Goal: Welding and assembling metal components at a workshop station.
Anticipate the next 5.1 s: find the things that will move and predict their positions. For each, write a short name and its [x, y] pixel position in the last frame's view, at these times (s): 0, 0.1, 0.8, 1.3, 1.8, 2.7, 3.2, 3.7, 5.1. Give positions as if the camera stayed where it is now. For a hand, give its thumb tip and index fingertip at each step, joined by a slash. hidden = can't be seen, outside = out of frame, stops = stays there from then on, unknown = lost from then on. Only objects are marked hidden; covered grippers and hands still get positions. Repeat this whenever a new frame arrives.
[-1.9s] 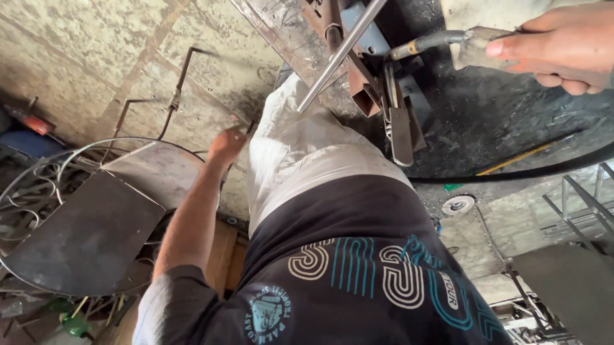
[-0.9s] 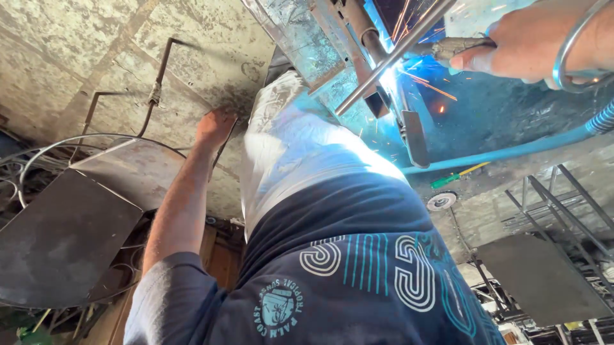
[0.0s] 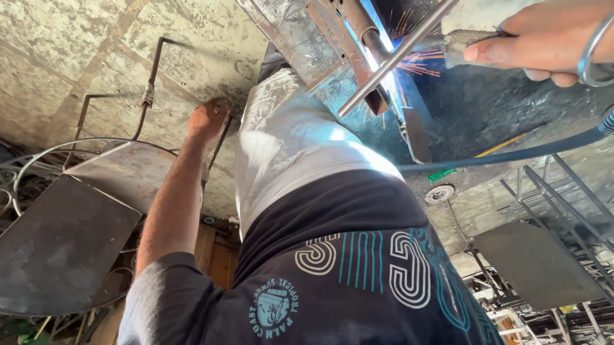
MIG welding torch: [460, 46] [460, 45] [463, 50] [463, 56] [460, 62] [458, 76] [452, 93] [443, 109] [427, 124]
left hand: [225, 107]/[223, 98] [226, 108]/[223, 98] [223, 106]/[219, 97] [219, 103]/[213, 92] [218, 100]/[211, 89] [213, 94]/[205, 82] [210, 92]/[201, 79] [201, 91]/[192, 80] [197, 116]/[183, 100]
right hand: [473, 53]/[526, 68] [473, 55]/[520, 68] [477, 62]/[512, 73] [474, 68]/[509, 83] [471, 74]/[500, 89] [472, 90]/[487, 105] [463, 106]/[460, 120] [456, 120]/[449, 136] [428, 140]/[418, 141]

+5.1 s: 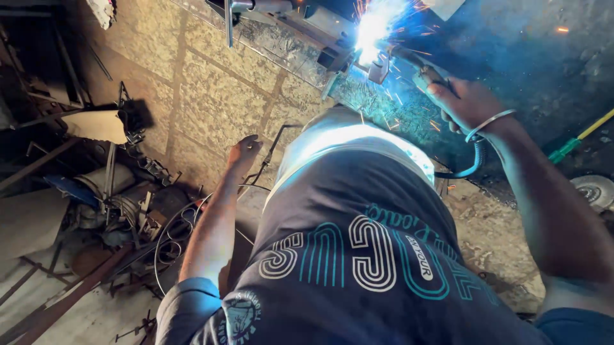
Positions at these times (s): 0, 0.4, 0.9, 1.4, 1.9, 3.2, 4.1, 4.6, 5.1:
MIG welding torch: [428, 77] [430, 80] [427, 78] [439, 131] [370, 131] [363, 143] [356, 146] stops
left hand: [261, 143]/[257, 136] [263, 148]/[257, 141] [264, 156]/[259, 148] [257, 126]/[256, 121] [195, 302]/[212, 279] [222, 279]/[224, 262] [179, 116]/[174, 122] [191, 118]/[185, 122] [189, 118]/[185, 123]
right hand: [430, 89]/[438, 102] [431, 90]/[437, 103] [434, 87]/[442, 103] [433, 144]/[431, 152] [362, 135]/[366, 141] [371, 121]/[364, 135] [361, 127]/[355, 143] stops

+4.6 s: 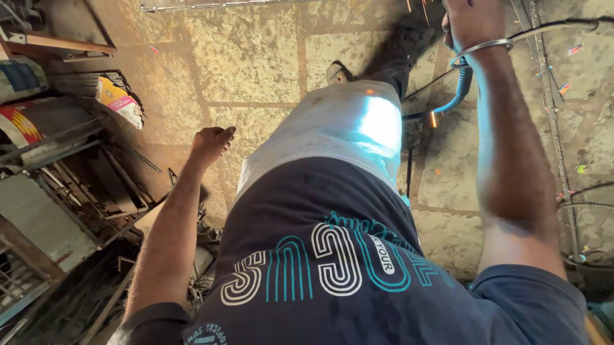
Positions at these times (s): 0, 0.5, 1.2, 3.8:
left hand: [233, 129]/[230, 140] [233, 132]/[231, 142] [236, 132]/[234, 143] outside

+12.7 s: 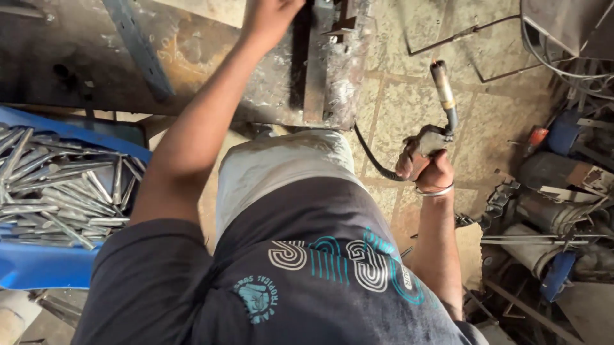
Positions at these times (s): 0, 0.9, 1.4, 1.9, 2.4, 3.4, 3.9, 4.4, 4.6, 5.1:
MIG welding torch: [434, 137] [281, 47] [294, 42] [294, 36] [295, 32] [297, 38] [300, 43] [306, 48] [308, 50] [315, 54]
right hand: [446, 153]/[410, 142] [280, 78]/[295, 65] [281, 67]/[306, 65] [284, 52]/[304, 59] [282, 44]/[303, 57] [284, 51]/[306, 60] [287, 58]/[310, 66] [297, 68]/[318, 69] [302, 70]/[323, 71] [313, 76]/[331, 73]

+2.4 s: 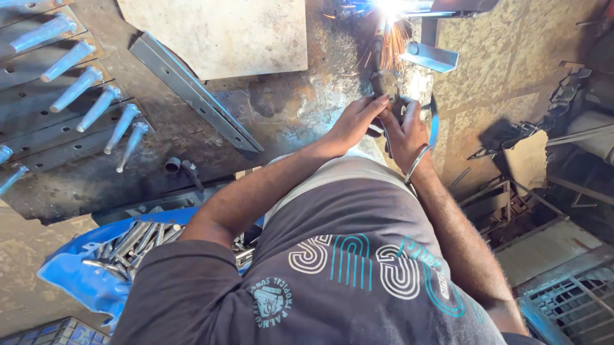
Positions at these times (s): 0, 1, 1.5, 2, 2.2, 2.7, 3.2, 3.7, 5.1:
MIG welding torch: [385, 84] [387, 87] [388, 89] [394, 89] [395, 89] [401, 90] [403, 89] [406, 91] [412, 93]
left hand: [382, 98]/[389, 110] [383, 101]/[392, 112] [385, 103]/[393, 112] [389, 104]/[398, 110] [394, 104]/[402, 111] [401, 106]/[409, 109] [403, 106]/[411, 108] [407, 108]/[415, 111] [417, 109]/[422, 112]
right hand: [382, 109]/[397, 105] [384, 113]/[399, 106] [386, 116]/[403, 109] [393, 118]/[409, 106] [398, 118]/[413, 104] [407, 116]/[420, 101] [409, 115]/[421, 100] [411, 117]/[425, 101] [421, 117]/[429, 101]

